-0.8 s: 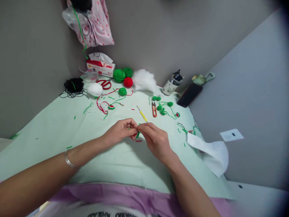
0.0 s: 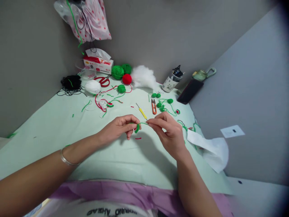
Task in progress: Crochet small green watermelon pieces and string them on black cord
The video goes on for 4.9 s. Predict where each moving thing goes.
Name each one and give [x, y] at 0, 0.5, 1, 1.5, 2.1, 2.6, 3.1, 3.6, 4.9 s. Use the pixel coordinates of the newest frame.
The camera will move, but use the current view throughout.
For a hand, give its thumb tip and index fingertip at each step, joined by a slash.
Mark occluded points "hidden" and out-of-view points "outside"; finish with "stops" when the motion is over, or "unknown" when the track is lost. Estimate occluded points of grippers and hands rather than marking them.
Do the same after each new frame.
crocheted watermelon slice: [137, 128] [136, 127] [137, 129] [136, 133] [136, 129] [133, 122] [133, 120] [132, 120] [133, 127]
sewing needle: [147, 123] [142, 124] hidden hidden hidden hidden [143, 122] hidden hidden
left hand: [138, 125]/[140, 126] [138, 123]/[139, 126] [138, 125]/[139, 126] [139, 128]/[135, 127] [138, 127]/[136, 125] [138, 124]/[137, 122] [136, 121]/[136, 120] [136, 121]/[136, 121] [139, 131]/[138, 131]
right hand: [152, 123]/[146, 123] [149, 126]/[143, 126] [145, 125]/[141, 127] [140, 127]/[136, 129] [162, 113]/[162, 117] [157, 114]/[156, 115] [149, 123]/[143, 122] [146, 127]/[141, 127] [139, 127]/[139, 129]

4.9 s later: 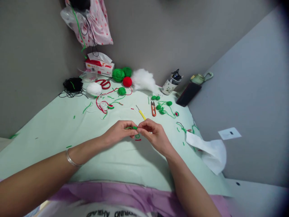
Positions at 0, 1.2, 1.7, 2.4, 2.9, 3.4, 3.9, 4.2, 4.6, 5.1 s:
crocheted watermelon slice: [134, 128] [138, 137] [137, 131] [131, 121] [131, 120] [129, 118] [129, 119] [130, 121] stops
orange thread snips: [153, 108] [153, 108] [153, 108] [157, 111] [153, 111] [156, 113] [141, 122] [141, 123] stops
left hand: [139, 132]/[138, 133] [143, 140]/[141, 143] [140, 129]/[140, 131] [136, 122]/[136, 120] [136, 121]/[135, 119] [134, 119]/[134, 117] [135, 121]/[136, 118] [135, 123]/[138, 119] stops
right hand: [139, 128]/[140, 130] [148, 117]/[150, 122] [149, 113]/[149, 118] [157, 117]/[156, 112] [153, 116]/[155, 119] [156, 113]/[149, 116] [139, 124]/[136, 125] [138, 124]/[135, 126] [138, 125]/[135, 127] [138, 124]/[136, 129]

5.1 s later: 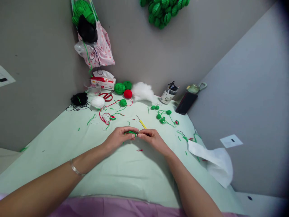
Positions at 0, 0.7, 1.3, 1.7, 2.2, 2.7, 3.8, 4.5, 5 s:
crocheted watermelon slice: [131, 133] [121, 124] [113, 117] stops
orange thread snips: [139, 133] [136, 144] [139, 142] stops
sewing needle: hidden [130, 130] hidden hidden hidden hidden hidden hidden [142, 123]
green yarn offcut: hidden [122, 130] [122, 130] [134, 141] [136, 139] [144, 131] [134, 134] [191, 154] [184, 148]
left hand: [136, 136]/[139, 131] [122, 121]/[124, 119] [129, 129]/[129, 132] [136, 134]/[134, 137] [137, 131]/[136, 136] [138, 135]/[136, 137] [138, 131]/[132, 135] [190, 153]/[188, 146] [140, 119]/[142, 124]
right hand: [138, 134]/[136, 139] [137, 141]/[138, 146] [137, 137]/[135, 134] [137, 135]/[136, 135] [140, 132]/[141, 133] [151, 126]/[152, 127] [197, 140]/[200, 143] [199, 135]/[197, 135] [144, 123]/[142, 124]

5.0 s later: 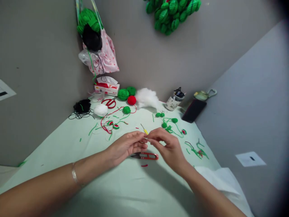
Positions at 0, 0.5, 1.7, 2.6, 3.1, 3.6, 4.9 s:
white yarn ball: [101, 110] [101, 110] [101, 110] [101, 110] [101, 110] [101, 110] [116, 97]
sewing needle: [147, 139] [138, 122] hidden hidden hidden hidden hidden
green yarn offcut: [195, 168] [188, 162] stops
left hand: [145, 134]/[147, 139] [124, 116]/[123, 117] [128, 105]/[126, 109] [136, 140]/[138, 142] [136, 139]/[137, 142] [117, 133]/[115, 122] [114, 82]/[116, 86]
right hand: [149, 139]/[148, 141] [138, 125]/[138, 127] [144, 125]/[145, 131] [141, 131]/[141, 136] [142, 131]/[141, 137] [144, 130]/[144, 135] [143, 131]/[143, 136]

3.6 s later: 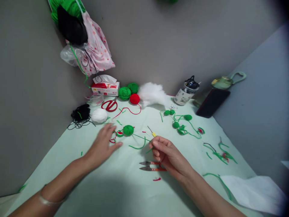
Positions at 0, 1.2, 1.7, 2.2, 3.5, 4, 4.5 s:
white yarn ball: [99, 115] [113, 102] [95, 96] [82, 92] [91, 112] stops
red yarn strand: [122, 111] [122, 111] [122, 111] [122, 111] [122, 111] [157, 140] [157, 141]
left hand: [121, 142]/[117, 128] [105, 84]/[110, 87] unknown
right hand: [152, 141]/[153, 147] [151, 143]/[152, 148] [150, 144]/[151, 149] [150, 144]/[151, 148] [155, 141]/[156, 146] [170, 143]/[171, 149] [182, 168]/[181, 173]

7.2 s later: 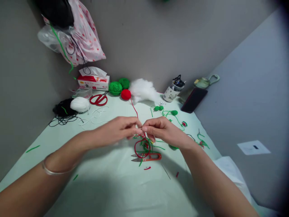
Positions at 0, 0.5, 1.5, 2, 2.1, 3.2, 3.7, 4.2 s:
small green yarn ball: [173, 146] [173, 146] [173, 146] [173, 146] [173, 146] [176, 140] [131, 101] [123, 101]
red yarn strand: [139, 141] [139, 128] [139, 115] [139, 109] [145, 116] [122, 116] stops
yellow crochet hook: [153, 134] [153, 134] [153, 134] [153, 134] [153, 134] [153, 134] [153, 134] [148, 123]
left hand: [140, 130]/[139, 132] [113, 108]/[122, 102] [139, 105]/[140, 103] unknown
right hand: [144, 128]/[146, 138] [139, 127]/[141, 129] [143, 114]/[139, 111] [167, 112]/[165, 120] [161, 112]/[158, 119] [175, 143]/[171, 134] [131, 158]/[129, 140] [150, 132]/[148, 133]

